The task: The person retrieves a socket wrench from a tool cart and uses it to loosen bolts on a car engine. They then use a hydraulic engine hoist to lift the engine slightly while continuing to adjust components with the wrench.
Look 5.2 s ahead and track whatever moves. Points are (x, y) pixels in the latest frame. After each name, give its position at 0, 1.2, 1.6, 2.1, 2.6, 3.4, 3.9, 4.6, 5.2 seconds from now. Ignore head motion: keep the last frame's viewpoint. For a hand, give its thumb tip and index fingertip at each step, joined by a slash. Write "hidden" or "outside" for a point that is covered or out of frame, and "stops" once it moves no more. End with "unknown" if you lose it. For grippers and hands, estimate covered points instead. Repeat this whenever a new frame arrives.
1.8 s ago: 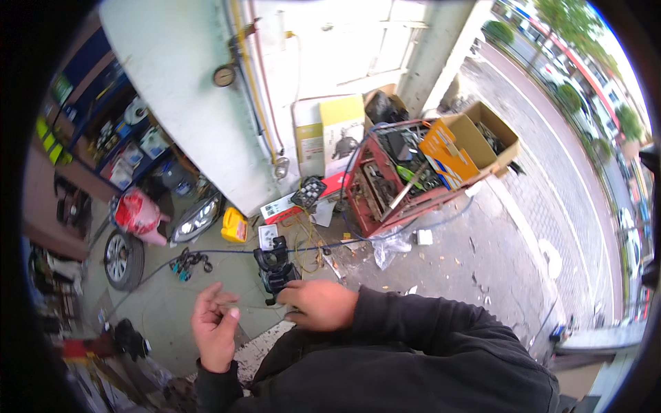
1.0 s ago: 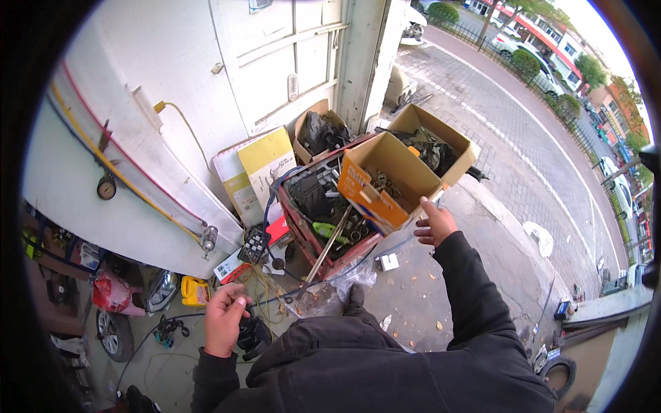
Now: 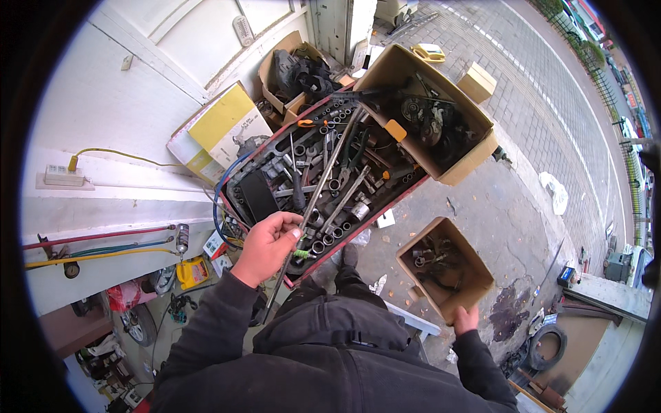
chrome deep socket: hidden hidden hidden (309, 266) (253, 309) (201, 362) outside outside hidden
chrome deep socket: hidden hidden hidden hidden hidden (208, 348) outside outside hidden
left hand: (298, 232)/(301, 222) (403, 147)/(404, 146) (395, 150)/(395, 147) (316, 275)/(318, 266) (263, 308)/(266, 310) (200, 357)/(199, 346) outside outside outside
right hand: (458, 308)/(459, 298) (392, 248)/(400, 242) (400, 268)/(405, 262) (367, 150)/(372, 138) (368, 124)/(371, 121) (219, 351)/(206, 344) outside outside outside

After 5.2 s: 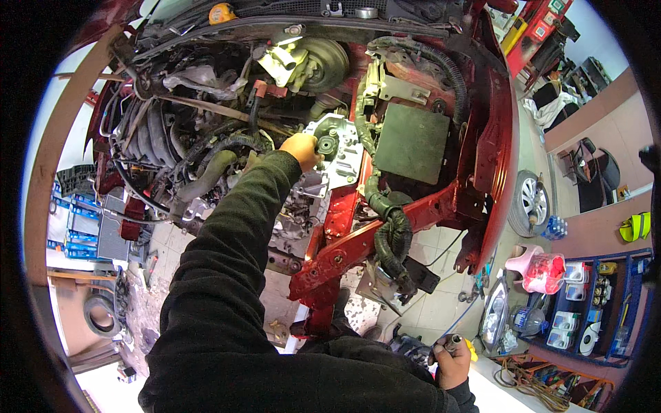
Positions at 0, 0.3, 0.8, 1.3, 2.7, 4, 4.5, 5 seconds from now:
chrome deep socket: hidden hidden hidden (383, 246) outside outside outside outside
chrome deep socket: (453, 343) (445, 334) (439, 333) (442, 334) hidden hidden hidden hidden
left hand: (322, 158)/(313, 153) (316, 159)/(314, 155) (315, 162)/(320, 159) (372, 260)/(384, 251) outside outside outside outside
right hand: (437, 349)/(440, 344) (430, 340)/(432, 336) (423, 338)/(425, 334) (435, 348)/(446, 324) outside outside outside outside

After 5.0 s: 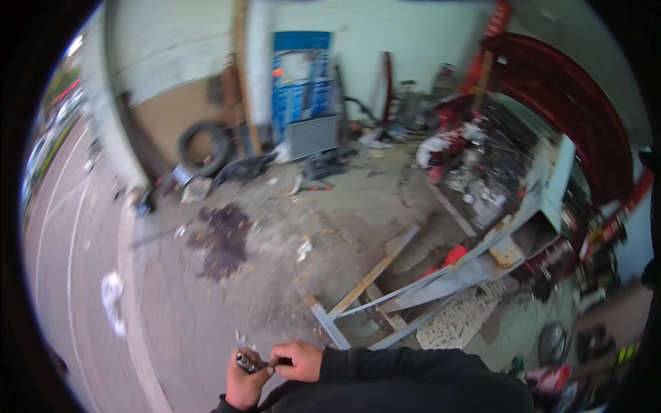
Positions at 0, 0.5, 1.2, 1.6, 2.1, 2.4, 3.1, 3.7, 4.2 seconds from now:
green-handled ratchet wrench: hidden hidden hidden hidden hidden hidden (483, 115) (503, 116) (420, 102)
chrome deep socket: (247, 362) (237, 219) (312, 137) (364, 125) (412, 109) (419, 97) (416, 96) (422, 91) hidden
chrome deep socket: (283, 361) hidden hidden (408, 140) (471, 106) (479, 110) (490, 116) (506, 116) (423, 104)
left hand: (275, 370)/(255, 360) (251, 230)/(244, 219) (317, 141)/(313, 142) (369, 128)/(365, 129) (414, 111)/(413, 111) (423, 99)/(421, 99) (419, 98)/(418, 98) (427, 93)/(426, 95) (420, 107)/(423, 115)
right hand: (280, 367)/(277, 363) (265, 234)/(264, 230) (346, 195)/(348, 196) (405, 139)/(407, 139) (474, 107)/(477, 104) (495, 113)/(498, 111) (492, 118)/(494, 119) (499, 118)/(504, 120) (418, 97)/(408, 102)

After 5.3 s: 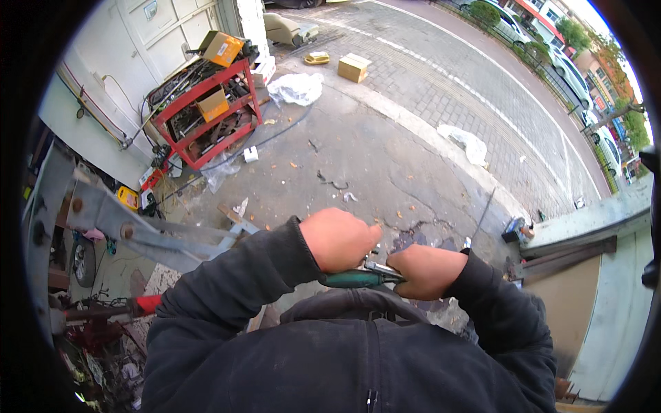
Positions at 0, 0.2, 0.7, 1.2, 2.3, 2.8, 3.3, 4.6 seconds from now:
green-handled ratchet wrench: (367, 279) (363, 216) (306, 131) (257, 92) hidden (194, 92) (202, 93) (203, 94)
chrome deep socket: (382, 269) (376, 203) (307, 123) (254, 90) (190, 79) (194, 90) (203, 90) (204, 91)
left hand: (357, 254)/(358, 241) (350, 193)/(348, 189) (296, 129)/(289, 131) (250, 100)/(255, 103) (184, 78)/(184, 79) (190, 77)/(185, 84) (167, 96)/(158, 96) (161, 91)/(151, 93)
right hand: (401, 288)/(400, 276) (395, 217)/(392, 211) (326, 117)/(325, 116) (263, 83)/(267, 84) (193, 76)/(197, 76) (197, 87)/(204, 86) (203, 90)/(211, 88) (204, 92)/(212, 90)

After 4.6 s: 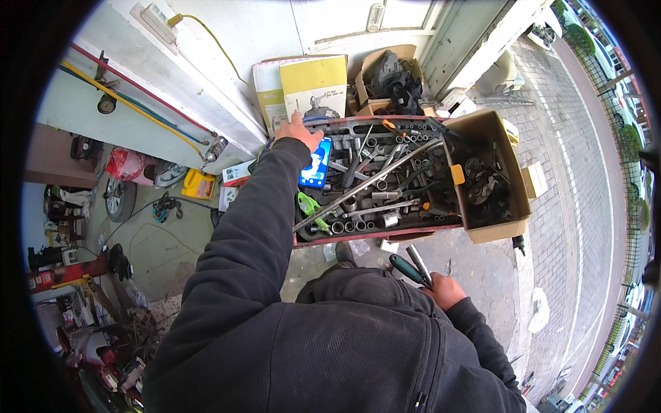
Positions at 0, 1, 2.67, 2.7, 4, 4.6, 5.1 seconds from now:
green-handled ratchet wrench: (415, 275) (401, 250) (117, 337) (111, 343) (113, 397) (128, 407) outside
chrome deep socket: hidden hidden (158, 369) (157, 374) (132, 412) outside outside
chrome deep socket: (418, 262) (410, 235) hidden hidden hidden hidden hidden
left hand: (320, 135)/(294, 115) (343, 219)/(340, 196) (164, 372)/(169, 370) (162, 376)/(168, 375) (131, 412)/(136, 403) (138, 409)/(144, 411) outside
right hand: (422, 289)/(432, 287) (409, 268)/(418, 267) (125, 347)/(125, 342) (118, 353)/(119, 348) (102, 389)/(111, 397) outside/(127, 409) outside

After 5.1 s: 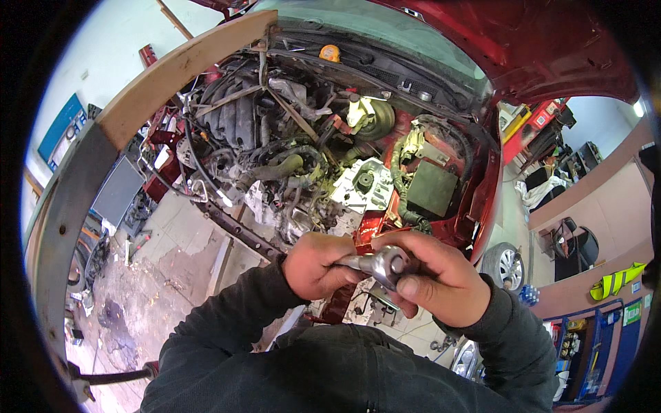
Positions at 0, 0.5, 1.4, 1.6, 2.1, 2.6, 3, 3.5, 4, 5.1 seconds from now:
green-handled ratchet wrench: (390, 277) (418, 228) (368, 197) (338, 176) (350, 195) (335, 157) (357, 192) (338, 184) (328, 170) (352, 190)
chrome deep socket: (356, 263) (368, 177) hidden hidden hidden hidden hidden hidden hidden hidden
left hand: (360, 285)/(350, 267) (365, 174)/(352, 195) (359, 226)/(356, 213) (315, 184)/(314, 176) (339, 210)/(331, 198) (320, 136)/(319, 134) (340, 194)/(339, 193) (288, 178)/(298, 182) (282, 148)/(288, 154) (351, 206)/(343, 187)
right hand: (395, 293)/(377, 251) (375, 176)/(380, 163) (369, 168)/(369, 167) (369, 167)/(367, 162) (366, 176)/(366, 170) (361, 167)/(368, 165) (367, 177)/(368, 170) (360, 160)/(361, 166) (360, 159)/(361, 163) (356, 157)/(358, 161)

